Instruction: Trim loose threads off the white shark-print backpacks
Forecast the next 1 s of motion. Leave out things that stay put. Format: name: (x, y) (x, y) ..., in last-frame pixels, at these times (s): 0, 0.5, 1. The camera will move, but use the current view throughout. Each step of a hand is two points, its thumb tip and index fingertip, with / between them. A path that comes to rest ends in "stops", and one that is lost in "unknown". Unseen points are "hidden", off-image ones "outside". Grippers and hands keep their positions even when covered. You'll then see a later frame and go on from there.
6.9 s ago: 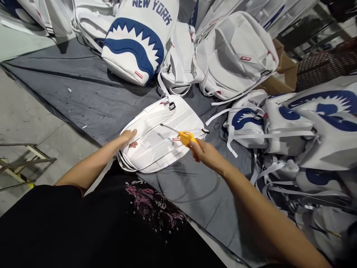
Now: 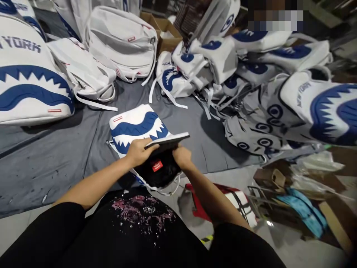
white shark-print backpack: (144, 141) (145, 145) (151, 145)
left hand: (156, 142)/(148, 150) (154, 144)/(146, 150) (163, 147)/(153, 151)
right hand: (169, 153)/(173, 152) (167, 170)/(167, 180) (165, 162)/(165, 169)

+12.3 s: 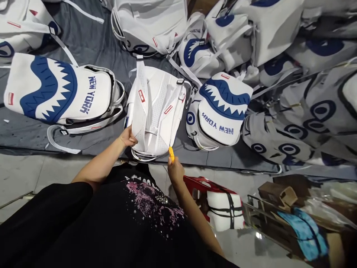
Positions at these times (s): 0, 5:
yellow thread-trimming tool: (171, 154) (155, 149)
white shark-print backpack: (156, 110) (142, 100)
left hand: (133, 121)/(140, 127) (140, 88)/(135, 102)
right hand: (170, 159)/(172, 161) (155, 147)/(157, 156)

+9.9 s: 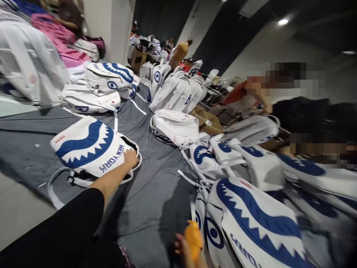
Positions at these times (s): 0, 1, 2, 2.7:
yellow thread-trimming tool: (193, 238) (183, 236) (153, 183) (183, 189)
white shark-print backpack: (92, 147) (148, 177) (144, 185) (142, 185)
left hand: (142, 156)/(139, 152) (105, 178)/(102, 182) (114, 176)/(119, 191) (139, 213)/(142, 189)
right hand: (179, 231)/(178, 228) (184, 237)/(173, 234) (141, 191)/(149, 201) (176, 188)/(181, 200)

